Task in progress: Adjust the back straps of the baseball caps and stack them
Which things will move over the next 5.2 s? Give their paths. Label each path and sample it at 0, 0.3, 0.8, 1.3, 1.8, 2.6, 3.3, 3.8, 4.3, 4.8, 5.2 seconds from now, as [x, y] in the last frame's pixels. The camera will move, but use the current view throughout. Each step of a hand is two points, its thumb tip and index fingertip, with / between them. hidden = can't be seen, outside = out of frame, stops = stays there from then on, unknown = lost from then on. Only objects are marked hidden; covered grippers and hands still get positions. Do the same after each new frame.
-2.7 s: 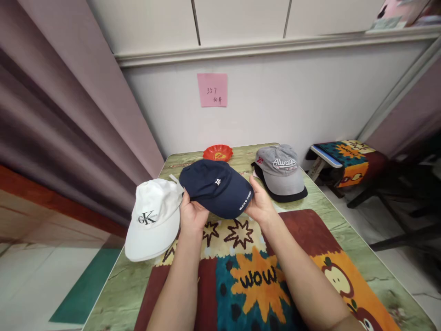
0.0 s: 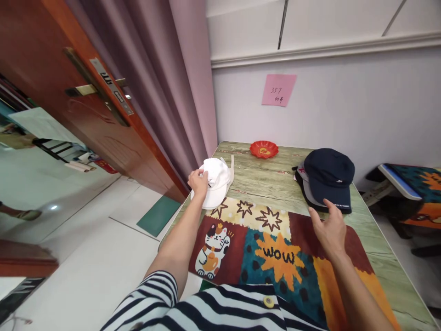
white CK baseball cap: [213, 182] [210, 177] [237, 176] [275, 207] [269, 213] [273, 209] [274, 211] [269, 206] [267, 204] stops
left hand: [206, 172]/[204, 173] [204, 167]/[204, 168] [223, 164]/[221, 165] [239, 182]/[253, 190] [242, 175]/[259, 181] [266, 192]/[261, 191] [269, 195]/[266, 194] [266, 192]/[261, 194] [263, 190]/[256, 190] [266, 190]/[259, 190] [268, 192]/[262, 192]
right hand: [311, 207]/[324, 199] [307, 207]/[312, 199] [272, 191]/[263, 189] [309, 185]/[285, 179] [308, 188]/[288, 186] [280, 206]/[278, 202] [275, 194]/[274, 196] [277, 193]/[275, 191] [273, 194]/[272, 199] [272, 193]/[272, 199] [269, 194]/[270, 201]

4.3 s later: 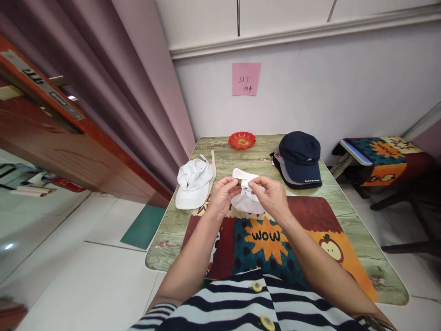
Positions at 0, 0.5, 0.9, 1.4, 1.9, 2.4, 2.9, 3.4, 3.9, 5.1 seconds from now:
white CK baseball cap: [247, 193] [247, 193] [247, 192] [247, 193] [248, 193] [249, 196] [248, 195] [246, 195] [246, 195] [243, 205]
left hand: [240, 181]/[235, 182] [243, 180]/[238, 182] [245, 182]/[241, 183] [244, 184]/[239, 185] [245, 185]/[242, 186] [249, 189]/[246, 181] [243, 186]/[243, 187] [243, 188]/[244, 188] [239, 188]/[242, 187] [216, 179]/[233, 175]
right hand: [250, 183]/[250, 188] [250, 182]/[252, 188] [248, 184]/[250, 190] [251, 188]/[252, 192] [254, 187]/[253, 192] [250, 192]/[250, 191] [261, 185]/[258, 191] [254, 192]/[256, 196] [260, 192]/[256, 192] [265, 183]/[260, 178]

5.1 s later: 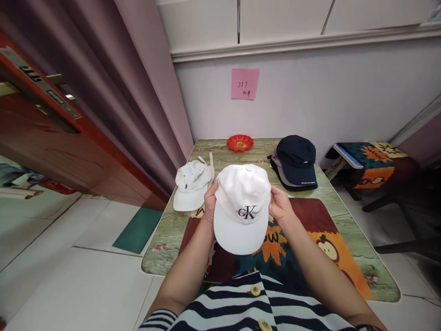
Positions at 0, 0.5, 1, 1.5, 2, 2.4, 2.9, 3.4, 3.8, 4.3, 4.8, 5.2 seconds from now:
white CK baseball cap: [243, 206] [252, 200] [269, 159] [296, 157] [297, 156] [295, 155] [295, 158] stops
white Polo baseball cap: [191, 185] [191, 185] [191, 185] [191, 185] [191, 185] [191, 185] [191, 185] [191, 185] [196, 184] [193, 184] [193, 178] [235, 205]
left hand: [216, 180]/[232, 176] [235, 191]/[242, 190] [237, 185]/[246, 191] [243, 203]/[243, 205] [243, 204]/[244, 205] [243, 204]/[244, 206] [244, 205]/[245, 207] [211, 181]/[211, 179] [184, 173]/[185, 170] [181, 169]/[182, 169] [181, 159]/[183, 159] [224, 181]/[223, 181]
right hand: [263, 184]/[258, 180] [275, 181]/[267, 176] [287, 174]/[289, 163] [308, 172]/[313, 170] [310, 171]/[318, 170] [295, 164]/[318, 157] [290, 170]/[313, 164] [254, 193]/[255, 188] [254, 195]/[253, 191] [254, 196]/[253, 192] [253, 194]/[254, 189] [272, 178]/[251, 178]

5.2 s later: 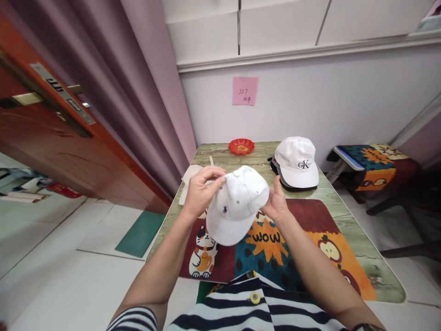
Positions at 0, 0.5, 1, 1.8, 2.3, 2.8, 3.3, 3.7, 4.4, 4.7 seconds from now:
white Polo baseball cap: [236, 203] [250, 218] [250, 196] [253, 208] [251, 214] [250, 215] [251, 216] stops
left hand: [226, 179]/[225, 179] [229, 184]/[237, 196] [241, 189]/[237, 186] [254, 201]/[252, 195] [250, 207]/[247, 199] [249, 206]/[251, 201] [244, 212]/[243, 207] [246, 215]/[245, 209] [248, 219]/[250, 214] [247, 220]/[249, 214]

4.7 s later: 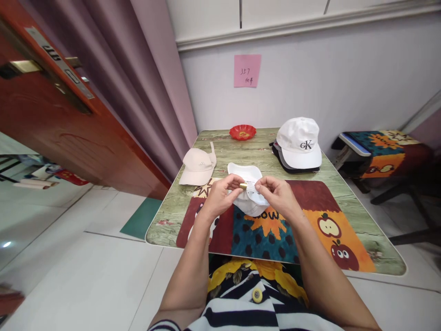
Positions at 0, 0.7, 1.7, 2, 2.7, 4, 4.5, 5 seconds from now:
white Polo baseball cap: [248, 191] [248, 192] [250, 192] [249, 192] [248, 195] [252, 195] [255, 200] [255, 206]
left hand: [242, 190]/[245, 185] [242, 191]/[244, 187] [244, 184]/[246, 180] [248, 188]/[250, 188] [247, 193]/[245, 191] [233, 185]/[236, 181] [228, 172]/[237, 169] [219, 175]/[250, 172]
right hand: [256, 187]/[256, 190] [255, 189]/[255, 193] [258, 186]/[256, 194] [253, 189]/[253, 192] [248, 190]/[247, 193] [265, 189]/[262, 186] [280, 169]/[261, 169] [284, 173]/[260, 170]

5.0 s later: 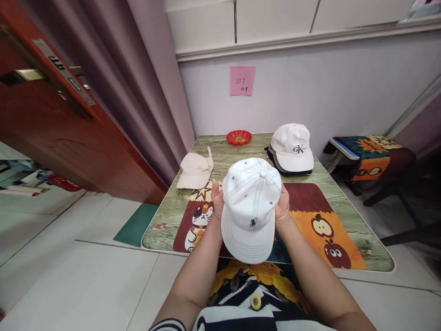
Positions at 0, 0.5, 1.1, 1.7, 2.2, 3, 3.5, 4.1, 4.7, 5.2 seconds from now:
white Polo baseball cap: [251, 207] [253, 205] [241, 194] [268, 132] [291, 143] stops
beige baseball cap: [194, 170] [194, 170] [194, 170] [194, 170] [194, 170] [194, 170] [196, 171] [198, 169] [242, 150] [237, 174]
left hand: [216, 178]/[245, 175] [222, 175]/[239, 170] [212, 170]/[228, 163] [234, 180]/[246, 185] [245, 185]/[248, 186] [247, 189]/[248, 189] [203, 165]/[183, 155] [205, 170]/[188, 156] [241, 167]/[227, 152] [224, 191]/[225, 180]
right hand: [278, 176]/[255, 173] [289, 176]/[262, 171] [268, 182]/[250, 184] [285, 151]/[289, 142] [300, 163]/[302, 161] [254, 170]/[256, 176] [245, 177]/[248, 181] [244, 177]/[246, 181] [253, 171]/[265, 158] [253, 179]/[257, 164]

